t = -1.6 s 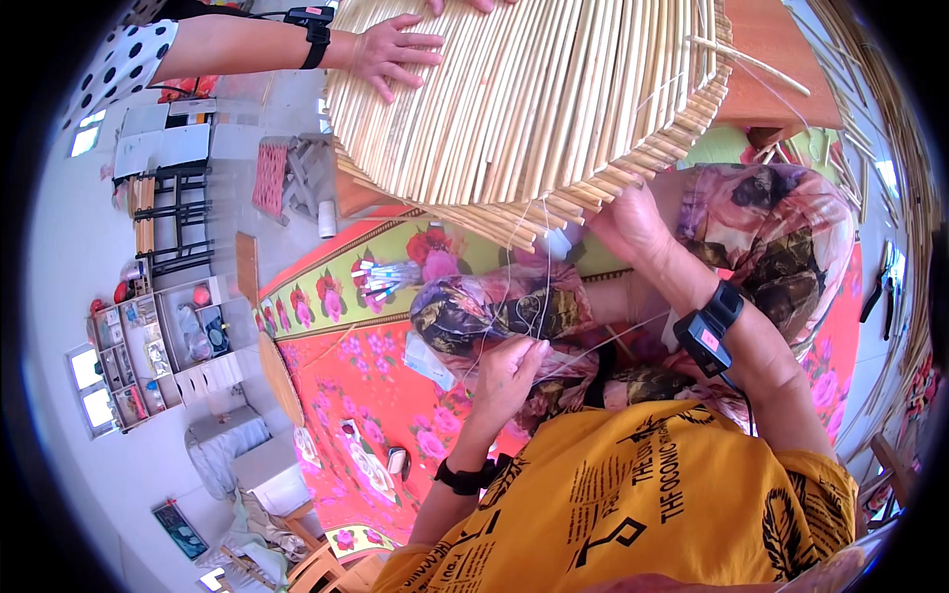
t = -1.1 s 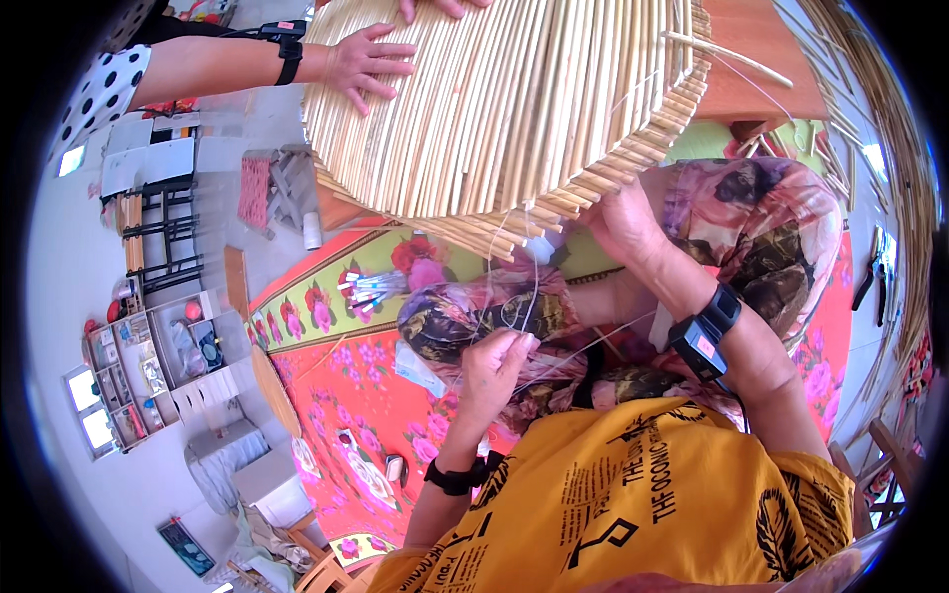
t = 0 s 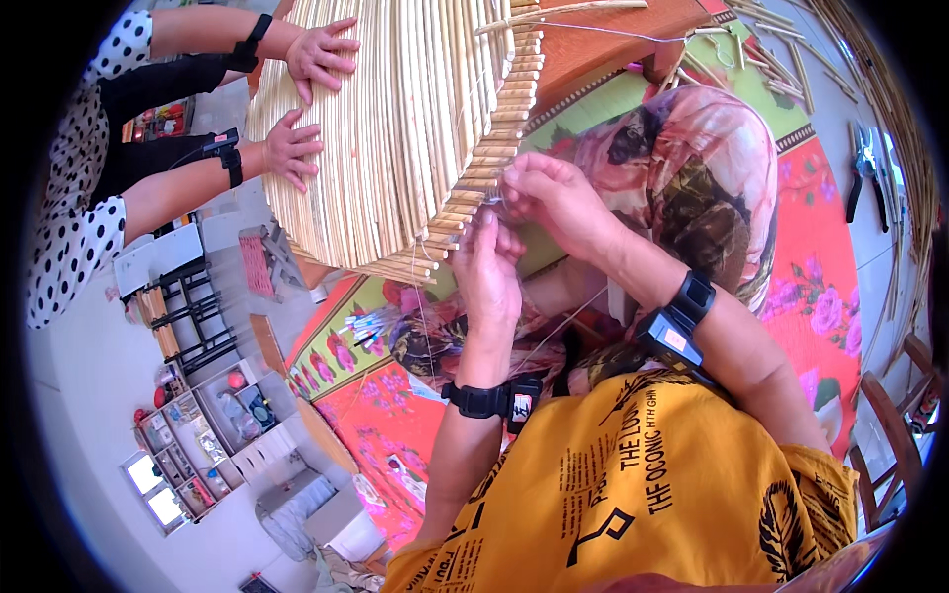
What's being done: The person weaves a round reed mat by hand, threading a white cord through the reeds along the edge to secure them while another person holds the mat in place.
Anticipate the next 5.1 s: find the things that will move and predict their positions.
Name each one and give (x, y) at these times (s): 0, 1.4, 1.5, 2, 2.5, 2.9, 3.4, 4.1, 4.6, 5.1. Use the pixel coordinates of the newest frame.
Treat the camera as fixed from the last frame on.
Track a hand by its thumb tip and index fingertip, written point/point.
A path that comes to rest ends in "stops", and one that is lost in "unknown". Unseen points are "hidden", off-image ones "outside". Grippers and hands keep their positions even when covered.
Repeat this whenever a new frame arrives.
white cord: (491, 205) (497, 227) (499, 227) (491, 214) (509, 227) (506, 223) (497, 217) (497, 218) (493, 218) (500, 240)
left hand: (488, 214)/(494, 206) (525, 247)/(528, 247) (519, 245)/(522, 244) (490, 218)/(496, 215) (532, 254)/(536, 260) (537, 245)/(539, 250) (495, 220)/(501, 218) (499, 225)/(503, 218) (504, 225)/(505, 222) (473, 259)/(473, 258)
right hand: (509, 177)/(505, 178) (518, 184)/(509, 189) (520, 185)/(510, 191) (519, 189)/(513, 198) (514, 196)/(508, 201) (523, 221)/(518, 223) (523, 222)/(522, 224) (525, 220)/(524, 223) (511, 211)/(509, 211) (545, 162)/(540, 172)

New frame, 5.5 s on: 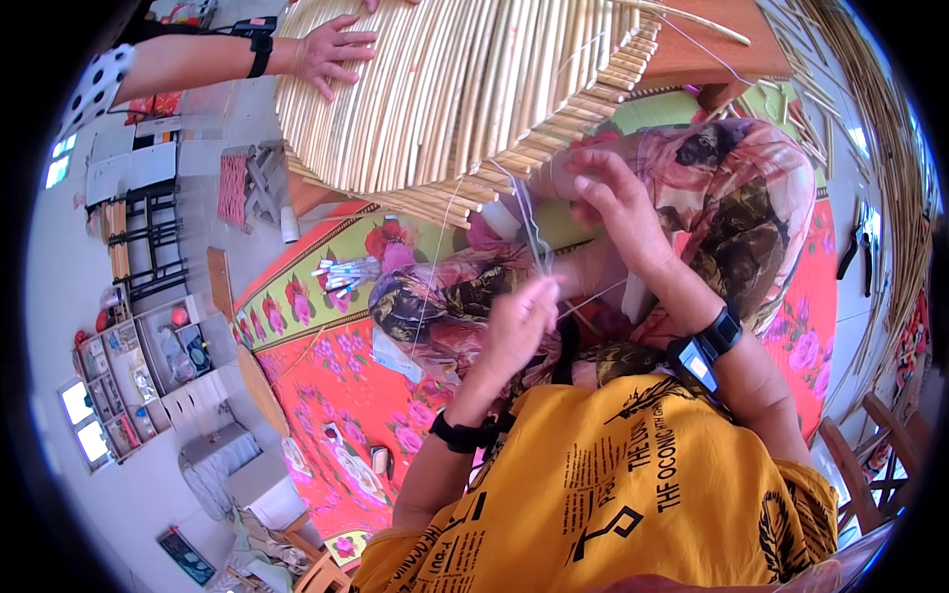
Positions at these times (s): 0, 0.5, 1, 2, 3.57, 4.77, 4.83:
white cord: (537, 245) (567, 235) (486, 342) (560, 327) (608, 326) (636, 308) (635, 295)
left hand: (554, 289)/(564, 276) (448, 258)/(441, 241) (462, 269)/(477, 264) (513, 339)/(507, 319) (588, 335)/(589, 326) (536, 365)/(537, 371) (496, 364)/(495, 372)
right hand: (578, 179)/(572, 165) (590, 259)/(582, 274) (496, 510)/(500, 499) (650, 291)/(640, 287) (646, 327)/(647, 319) (803, 209)/(801, 231) (854, 182)/(853, 203)

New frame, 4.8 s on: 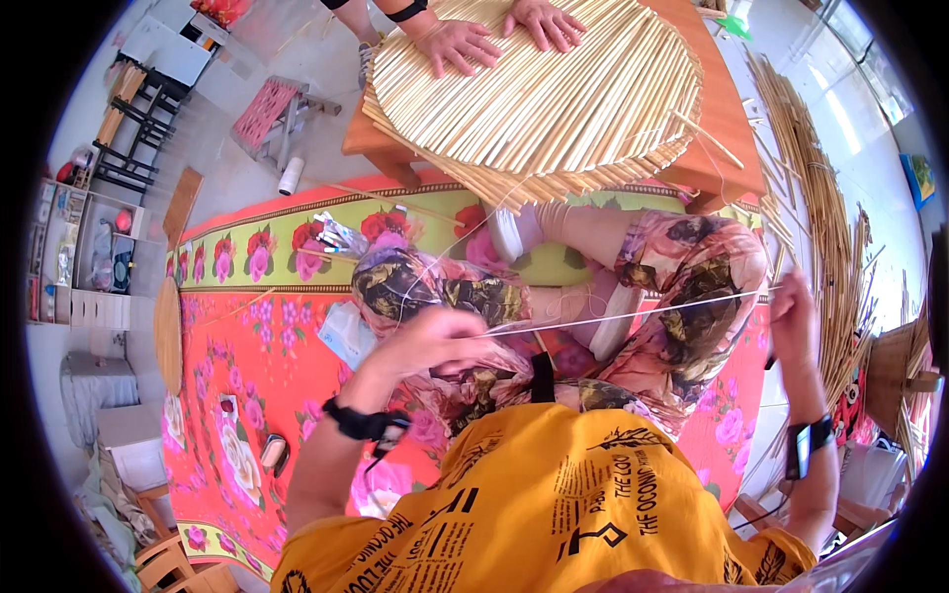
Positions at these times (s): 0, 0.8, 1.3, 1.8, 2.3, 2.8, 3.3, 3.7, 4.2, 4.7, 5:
white cord: (623, 316) (600, 367) (586, 352) (588, 357) (596, 364) (592, 358) (561, 305) (537, 289) (536, 278) (543, 285) (542, 285)
left hand: (486, 347)/(479, 358) (519, 229)/(524, 226) (598, 229)/(607, 242) (561, 234)/(577, 245) (603, 235)/(613, 250) (549, 242)/(565, 250) (492, 214)/(507, 224) (486, 193)/(505, 202) (473, 174)/(492, 180) (482, 215)/(488, 220) (531, 245)/(533, 241)
right hand: (794, 273)/(791, 287) (819, 325)/(818, 325) (802, 309)/(800, 313) (790, 308)/(788, 312) (782, 306)/(780, 308) (779, 308)/(776, 308) (695, 226)/(692, 219) (592, 190)/(593, 181) (590, 183)/(589, 174) stops

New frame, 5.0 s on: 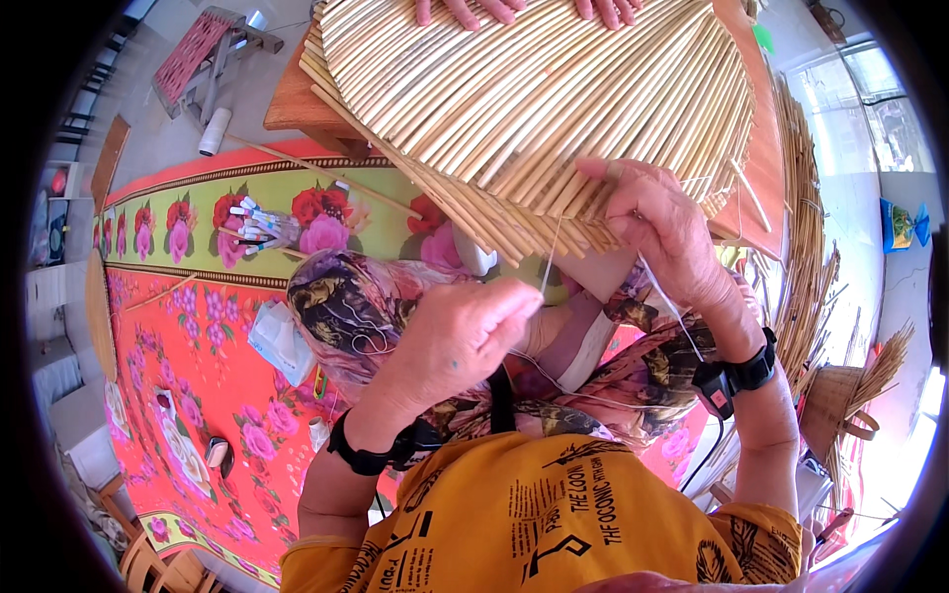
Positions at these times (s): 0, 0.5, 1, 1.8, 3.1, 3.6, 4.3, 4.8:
white cord: (537, 363) (540, 363) (540, 364) (545, 373) (562, 367) (551, 362) (532, 360) (547, 373)
left hand: (526, 305)/(528, 298) (543, 271)/(555, 272) (466, 295)/(470, 282) (515, 334)/(523, 325) (545, 257)/(557, 266) (511, 274)/(527, 287) (439, 250)/(463, 261) (531, 313)/(533, 309)
right hand: (617, 223)/(623, 216) (628, 206)/(629, 204) (619, 221)/(623, 215) (627, 221)/(631, 218) (633, 206)/(631, 203) (632, 204)/(635, 201) (616, 215)/(626, 211) (617, 219)/(621, 213)

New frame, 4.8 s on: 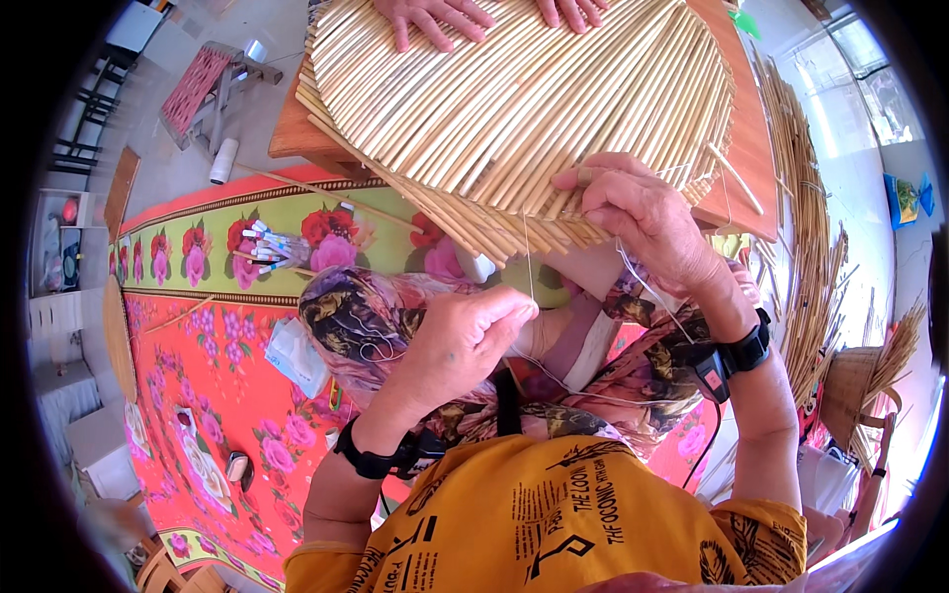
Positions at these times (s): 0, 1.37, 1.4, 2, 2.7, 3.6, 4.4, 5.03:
white cord: (540, 368) (536, 363) (537, 361) (560, 349) (528, 324) (557, 362) (570, 340) (576, 341)
left hand: (522, 312)/(524, 308) (315, 282)/(445, 297) (298, 296)/(418, 302) (453, 423)/(445, 402) (522, 259)/(539, 201) (534, 249)/(540, 194) (520, 236)/(542, 190) (518, 245)/(547, 200)
right hand: (597, 215)/(599, 209) (591, 210)/(596, 209) (590, 210)/(595, 208) (653, 275)/(649, 278) (561, 327)/(561, 329) (593, 248)/(593, 241) (610, 342)/(609, 339) (663, 210)/(654, 207)

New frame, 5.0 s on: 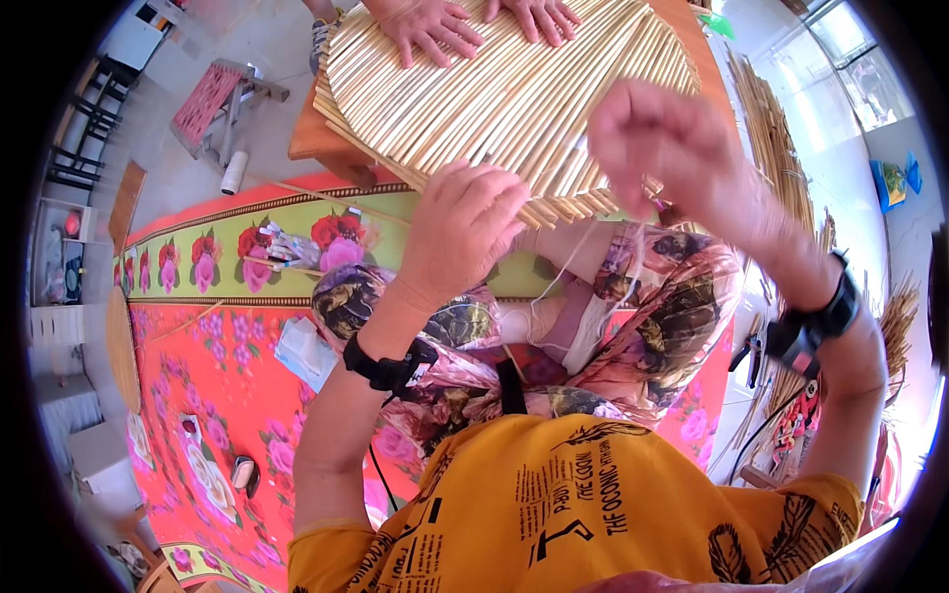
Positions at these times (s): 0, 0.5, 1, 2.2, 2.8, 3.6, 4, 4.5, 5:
white cord: (560, 274) (566, 285) (556, 139) (543, 76) hidden hidden hidden hidden (553, 80)
left hand: (512, 227)/(534, 186) (550, 249)/(571, 193) (483, 233)/(468, 215) (490, 178)/(484, 172) (493, 181)/(493, 179) (493, 183)/(490, 176) (495, 183)/(490, 176) (494, 182)/(489, 172) (492, 176)/(489, 168)
right hand: (616, 163)/(610, 163) (627, 8)/(624, 13) (634, 8)/(641, 5) (524, 133)/(545, 131) (519, 134)/(532, 128) (511, 140)/(516, 134) (507, 146)/(524, 135) (508, 150)/(522, 139) (509, 154)/(508, 150)

